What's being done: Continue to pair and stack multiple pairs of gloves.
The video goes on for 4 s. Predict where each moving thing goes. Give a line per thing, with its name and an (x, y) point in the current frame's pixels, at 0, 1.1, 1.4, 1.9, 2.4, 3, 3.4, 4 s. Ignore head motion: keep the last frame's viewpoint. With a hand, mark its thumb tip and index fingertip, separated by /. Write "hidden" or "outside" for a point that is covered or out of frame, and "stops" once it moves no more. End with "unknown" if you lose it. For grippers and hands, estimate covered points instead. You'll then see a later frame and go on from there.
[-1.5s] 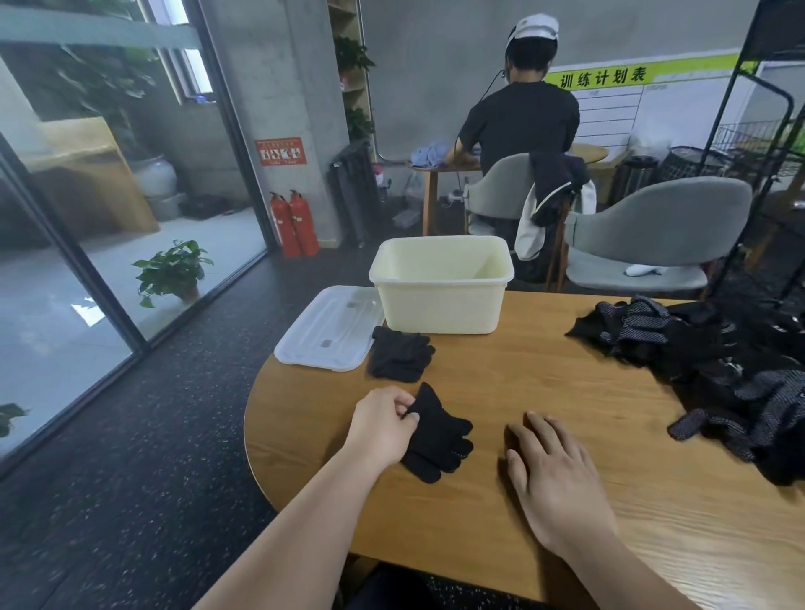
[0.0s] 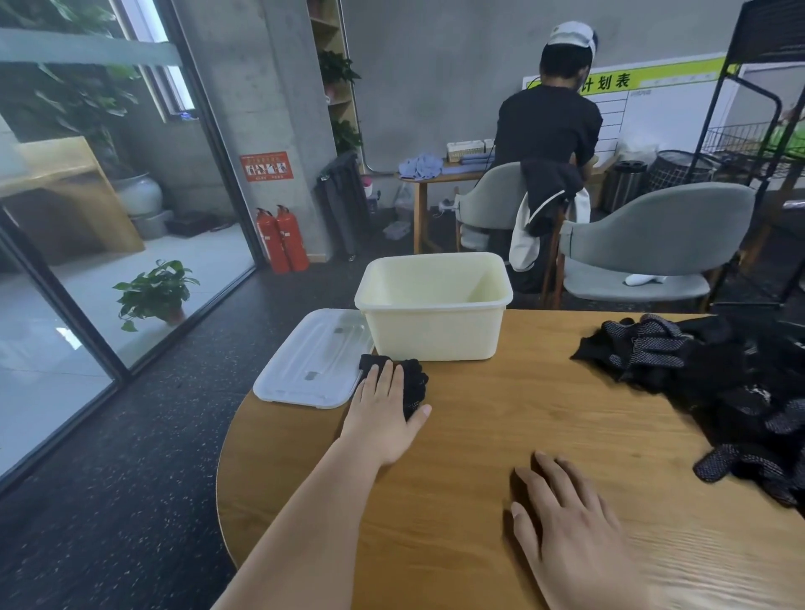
black dotted work glove: (787, 424) (787, 424) (787, 424) (787, 423) (614, 473) (604, 508) (608, 513) (561, 508)
left hand: (424, 402)/(394, 364) (605, 531)/(568, 463) (614, 538)/(574, 469) (613, 537)/(576, 468) (614, 549)/(598, 474) (557, 531)/(577, 497) (585, 529)/(583, 510) (530, 443)/(527, 416)
right hand: (516, 506)/(520, 481) (657, 528)/(637, 488) (770, 497)/(785, 454) (801, 482)/outside (662, 557)/(645, 517) (684, 545)/(673, 516) (685, 544)/(672, 516) (692, 543)/(677, 509)

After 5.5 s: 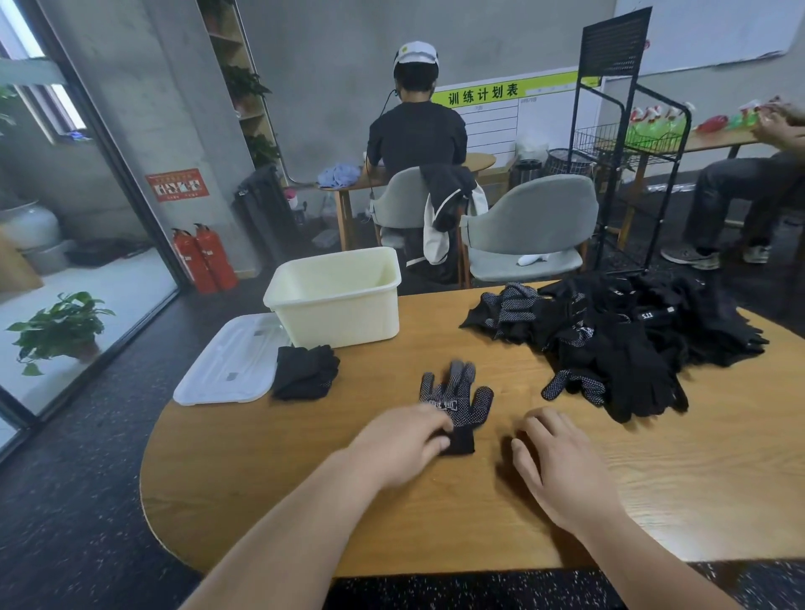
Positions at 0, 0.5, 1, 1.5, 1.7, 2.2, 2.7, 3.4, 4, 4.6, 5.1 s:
black dotted work glove: (454, 406) (458, 425) (462, 428) (445, 414) (443, 414) (438, 412) (438, 413) (439, 412) (430, 414) (410, 411) (404, 418)
black dotted work glove: (638, 375) (638, 375) (638, 375) (638, 375) (638, 375) (638, 375) (650, 375) (609, 409) (570, 383) (490, 402) (494, 411)
left hand: (447, 433)/(451, 424) (445, 421)/(441, 382) (451, 421)/(441, 399) (470, 426)/(453, 386) (483, 447)/(469, 405) (478, 450)/(476, 417) (475, 447)/(470, 414) (476, 450)/(471, 418) (459, 442)/(457, 427) (447, 436)/(437, 419) (454, 446)/(435, 402)
right hand: (518, 438)/(521, 435) (492, 465)/(478, 446) (492, 463)/(491, 458) (513, 438)/(509, 423) (543, 421)/(547, 406) (562, 416)/(593, 399) (575, 396)/(589, 367) (617, 378)/(627, 365) (543, 345)/(543, 318) (481, 446)/(477, 426) (466, 461)/(472, 413)

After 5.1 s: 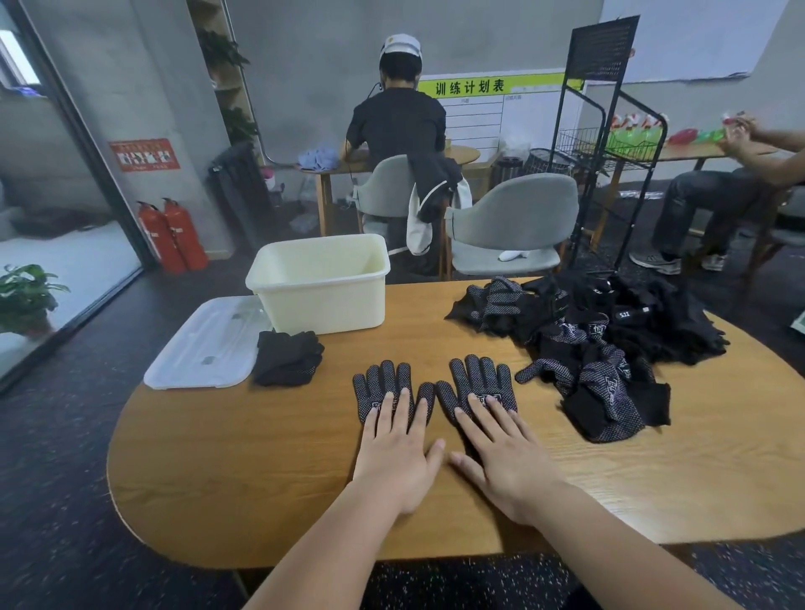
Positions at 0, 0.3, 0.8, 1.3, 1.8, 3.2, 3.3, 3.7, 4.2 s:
black dotted work glove: (391, 406) (373, 421) (374, 420) (372, 422) (406, 434) (449, 384) (457, 407) (458, 384) (461, 410)
black dotted work glove: (482, 401) (476, 414) (461, 412) (463, 415) (466, 414) (461, 430) (459, 451) (461, 425) (460, 438)
left hand: (440, 435)/(422, 391) (425, 451)/(401, 405) (418, 449)/(409, 408) (395, 453)/(393, 449) (418, 462)/(418, 459) (444, 481)/(445, 447) (445, 481)/(446, 450) (447, 484)/(447, 456) (448, 488)/(447, 466)
right hand: (453, 449)/(459, 402) (444, 459)/(453, 413) (434, 452)/(438, 409) (450, 461)/(448, 449) (426, 483)/(435, 472) (465, 406)/(453, 395) (459, 446)/(447, 437) (479, 391)/(472, 379) (472, 471)/(456, 449)

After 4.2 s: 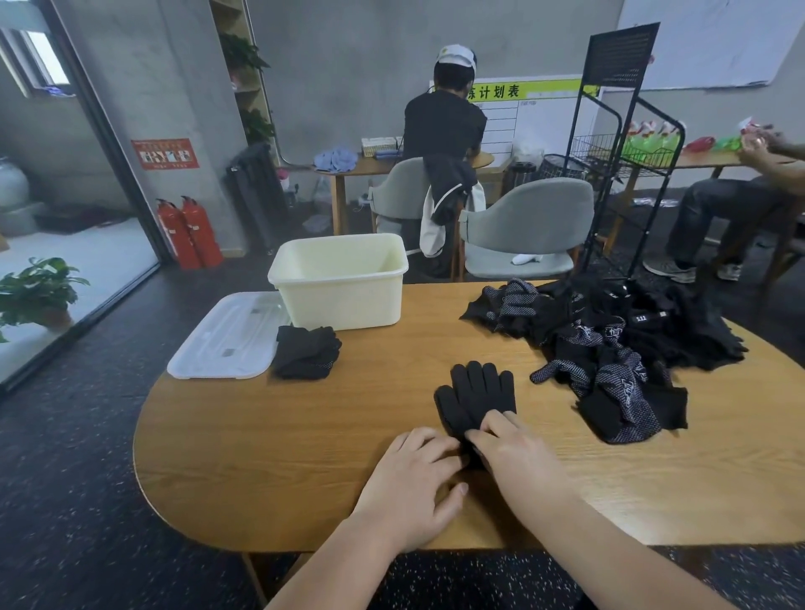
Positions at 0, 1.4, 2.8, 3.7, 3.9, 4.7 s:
black dotted work glove: (478, 407) (471, 411) (465, 435) (462, 428) (460, 434) (460, 424)
black dotted work glove: (478, 434) (471, 423) (465, 441) (463, 435) (460, 438) (461, 428)
left hand: (465, 482)/(463, 461) (467, 482)/(468, 447) (459, 470)/(454, 448) (449, 465)/(454, 453) (445, 451)/(445, 437) (436, 444)/(440, 429)
right hand: (488, 468)/(473, 445) (456, 394)/(463, 365) (478, 467)/(478, 441) (486, 464)/(485, 453) (481, 468)/(479, 455) (484, 431)/(485, 413)

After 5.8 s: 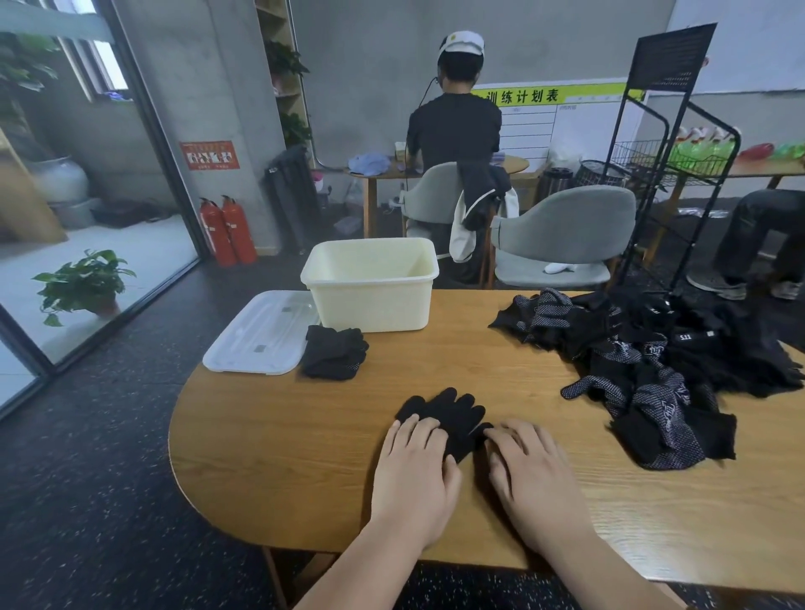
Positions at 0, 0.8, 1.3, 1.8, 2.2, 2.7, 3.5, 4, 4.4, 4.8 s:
black dotted work glove: (444, 421) (400, 402) (400, 360) stops
black dotted work glove: (444, 425) (400, 406) (400, 364) stops
black dotted work glove: (652, 447) (652, 447) (652, 447) (652, 447) (652, 447) (630, 410) (509, 424) (487, 422) (475, 426) (464, 420)
black dotted work glove: (667, 409) (667, 409) (667, 409) (667, 409) (667, 409) (663, 398) (544, 414) (540, 429) (543, 431) (551, 428)
left hand: (448, 451)/(445, 430) (415, 440)/(406, 405) (423, 392)/(401, 362) (446, 406)/(429, 371) (506, 459)/(492, 418) (507, 459)/(492, 417) (507, 459)/(496, 420) (470, 451)/(465, 446) (445, 428)/(456, 419) (422, 449)/(443, 435)
right hand: (498, 457)/(492, 437) (481, 458)/(476, 435) (480, 457)/(475, 436) (492, 449)/(488, 432) (540, 448)/(547, 425) (603, 442)/(617, 412) (578, 473)/(574, 451) (576, 460)/(578, 466) (582, 460)/(574, 449) (576, 463)/(571, 457)

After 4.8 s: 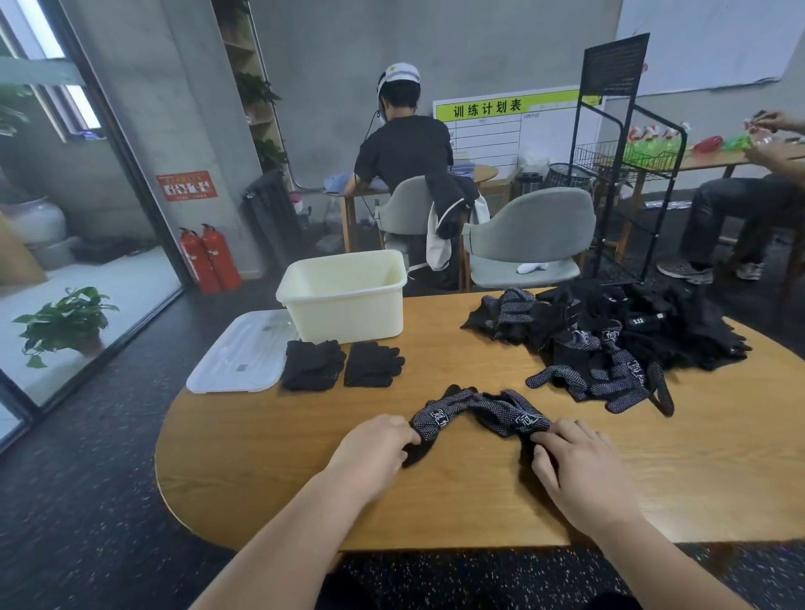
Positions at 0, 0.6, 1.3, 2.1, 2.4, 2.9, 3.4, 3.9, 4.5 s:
black dotted work glove: (435, 416) (432, 388) (427, 419) (415, 427) (412, 428) (411, 427) (405, 427) (411, 431) (447, 440)
black dotted work glove: (517, 416) (518, 417) (518, 419) (510, 390) (492, 356) (492, 416) stops
left hand: (397, 447)/(418, 433) (420, 344)/(421, 342) (434, 452)/(432, 445) (422, 454)/(431, 432) (425, 457)/(428, 431) (444, 462)/(446, 422) (440, 458)/(440, 424) (432, 445)/(434, 450) (442, 442)/(437, 418)
right hand: (539, 445)/(537, 441) (540, 450)/(534, 433) (531, 466)/(526, 448) (521, 334)/(513, 333) (502, 374)/(496, 369) (464, 461)/(471, 415) (470, 462)/(467, 432) (471, 467)/(476, 459) (489, 449)/(489, 443)

